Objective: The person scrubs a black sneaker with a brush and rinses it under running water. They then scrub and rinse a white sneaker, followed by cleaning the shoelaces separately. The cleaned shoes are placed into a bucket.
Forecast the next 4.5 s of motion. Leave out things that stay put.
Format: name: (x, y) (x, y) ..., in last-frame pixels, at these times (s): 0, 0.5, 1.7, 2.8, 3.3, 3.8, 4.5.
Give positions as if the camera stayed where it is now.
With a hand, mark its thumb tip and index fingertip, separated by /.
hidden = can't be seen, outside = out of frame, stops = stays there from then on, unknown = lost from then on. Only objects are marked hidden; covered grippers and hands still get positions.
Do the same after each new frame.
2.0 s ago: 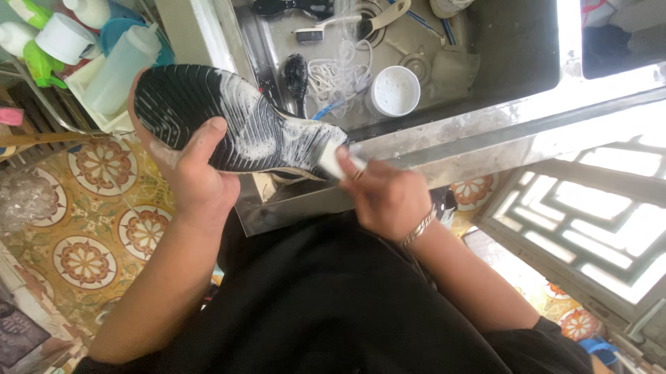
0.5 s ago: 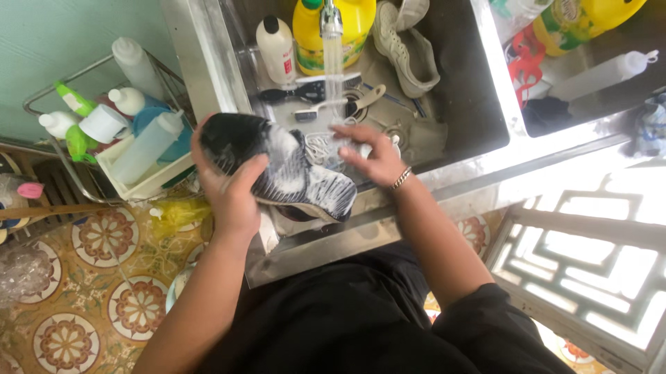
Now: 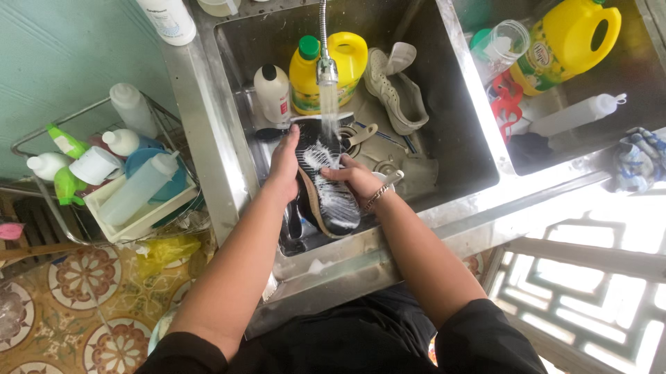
black sneaker with red accents: (323, 177) (327, 170) (356, 116) (335, 136) (337, 141) (350, 132) (380, 97)
left hand: (293, 129)/(302, 133) (317, 120)/(320, 115) (312, 120)/(322, 127) (354, 142)/(333, 152) (305, 138)/(311, 113) (337, 138)/(341, 116) (347, 126)/(346, 105)
right hand: (324, 170)/(321, 159) (328, 145)/(333, 151) (379, 101)/(369, 108) (350, 121)/(340, 131) (357, 129)/(341, 133) (364, 116)/(344, 121) (389, 101)/(404, 86)

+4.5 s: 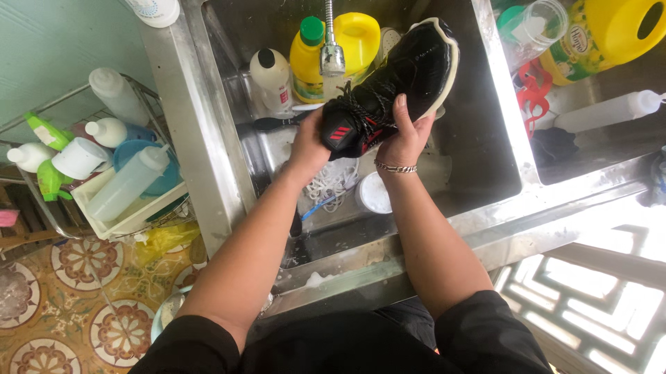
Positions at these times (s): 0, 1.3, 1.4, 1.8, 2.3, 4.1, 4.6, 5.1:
black sneaker with red accents: (390, 91) (397, 104) (399, 99) (397, 104) (357, 174) outside outside outside
left hand: (352, 124)/(350, 99) (335, 124)/(342, 138) (340, 126)/(344, 133) (347, 122)/(358, 117) (347, 121)/(361, 109) outside (248, 361)/(240, 362) (243, 343)/(246, 344)
right hand: (400, 97)/(418, 78) (403, 93)/(399, 96) (404, 89)/(404, 90) (390, 111)/(418, 86) (363, 162)/(368, 145) unknown

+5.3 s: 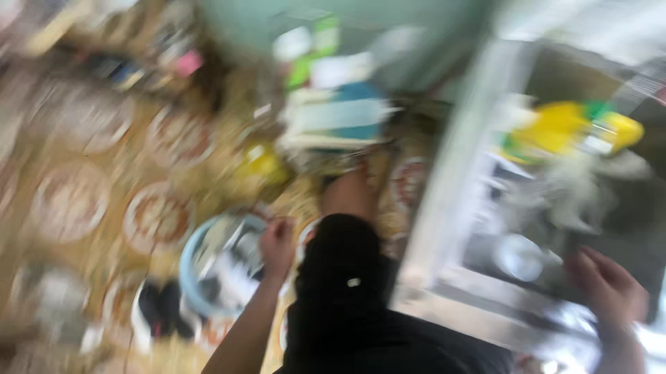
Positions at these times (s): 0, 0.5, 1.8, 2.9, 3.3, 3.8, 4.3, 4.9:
white leather sneaker: hidden outside outside outside (653, 185) (650, 184) (647, 191) outside
left hand: (291, 220)/(291, 220) (484, 210)/(454, 140) (649, 188)/(631, 138) (607, 174)/(615, 103) (556, 154)/(559, 173) (582, 153)/(563, 164) (563, 153)/(548, 159) (558, 175)/(554, 152)
right hand: (580, 259)/(575, 253) (617, 187)/(632, 179) (602, 193)/(607, 181) (571, 166)/(574, 148) (564, 170)/(543, 159) (571, 178)/(589, 165) (598, 182)/(565, 180) (609, 196)/(594, 210)

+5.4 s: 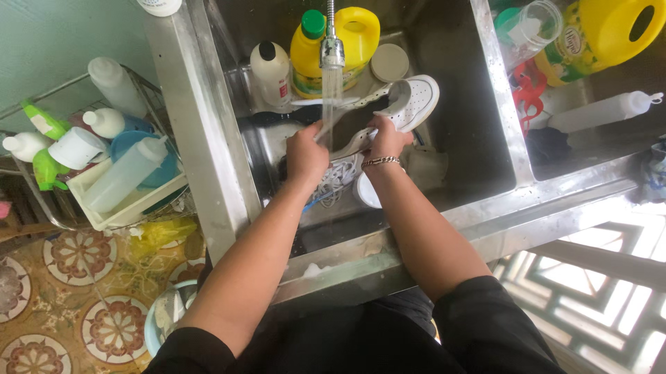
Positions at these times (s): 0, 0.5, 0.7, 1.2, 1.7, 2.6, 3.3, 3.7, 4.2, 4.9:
white leather sneaker: (375, 116) (396, 105) (408, 96) (429, 88) (439, 91) (448, 94) (391, 135) (383, 107) (308, 133) (292, 141)
white scrub brush with blue bristles: (390, 174) (390, 174) (390, 174) (390, 174) (390, 174) (390, 174) hidden hidden (380, 164) (385, 164)
left hand: (322, 138)/(326, 117) (332, 138)/(336, 108) (336, 136)/(343, 106) (356, 113)/(345, 102) (355, 110)/(348, 102) (344, 98)/(346, 86) (343, 107)/(352, 97) (341, 108)/(348, 106) (287, 149)/(314, 148) (271, 161)/(300, 154)
right hand: (375, 119)/(399, 124) (405, 103)/(415, 95) (415, 106)/(424, 93) (437, 109)/(439, 105) (439, 124)/(445, 118) (439, 119)/(451, 99) (384, 126)/(422, 113) (390, 112)/(381, 100) (373, 154)/(371, 145) (402, 184)/(395, 170)

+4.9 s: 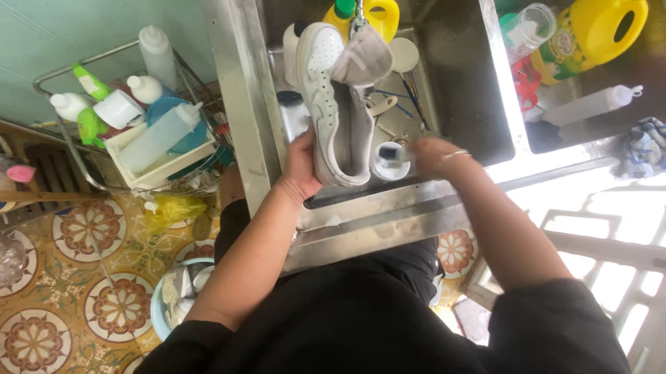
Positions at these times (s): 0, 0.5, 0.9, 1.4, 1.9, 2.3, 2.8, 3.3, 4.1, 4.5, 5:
white leather sneaker: (333, 106) (353, 127) (361, 130) (367, 129) (369, 129) (373, 132) (369, 134) (366, 126) (370, 121) (364, 119) (362, 118)
white scrub brush with blue bristles: (401, 153) (400, 162) (402, 147) (386, 173) (390, 170) (397, 169) (411, 158) (383, 187) (383, 181) (385, 177) (381, 173)
left hand: (311, 123)/(337, 120) (339, 129)/(358, 136) (348, 129)/(362, 143) (350, 129)/(370, 143) (353, 131)/(370, 147) (356, 131)/(370, 148) (356, 133)/(368, 145) (353, 132)/(352, 121) (361, 132)/(352, 116) (355, 128)/(353, 122) (356, 129)/(353, 119)
right hand: (419, 167)/(413, 155) (420, 175)/(407, 164) (402, 167)/(374, 148) (390, 180)/(382, 178) (400, 181)/(385, 175) (401, 179)/(391, 172) (415, 179)/(407, 173) (388, 198)/(383, 190) (388, 180)/(386, 196) (390, 179)/(386, 191) (382, 172)/(376, 181)

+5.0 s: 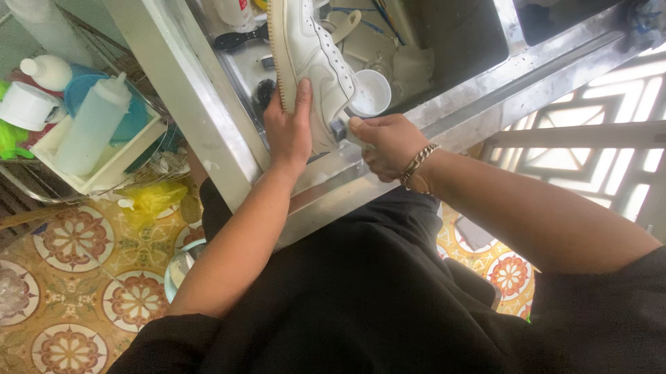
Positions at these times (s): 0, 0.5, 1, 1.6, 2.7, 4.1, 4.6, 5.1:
white leather sneaker: (310, 64) (316, 67) (315, 68) (311, 69) (307, 78) (300, 71) (313, 76) (307, 63)
white scrub brush with blue bristles: (349, 126) (347, 134) (352, 135) (370, 113) (383, 124) (421, 96) (389, 79) (388, 65)
left hand: (305, 80)/(301, 68) (308, 81)/(303, 68) (308, 81)/(300, 66) (296, 85)/(299, 71) (294, 104)/(305, 85) (272, 95)/(304, 85) (278, 86)/(316, 80) (276, 84)/(309, 75)
right hand: (352, 124)/(348, 135) (355, 140)/(355, 146) (359, 146)/(353, 134) (385, 136)/(381, 121) (349, 164)/(364, 128) (410, 131)/(407, 117) (405, 96)/(404, 86) (405, 77)/(406, 71)

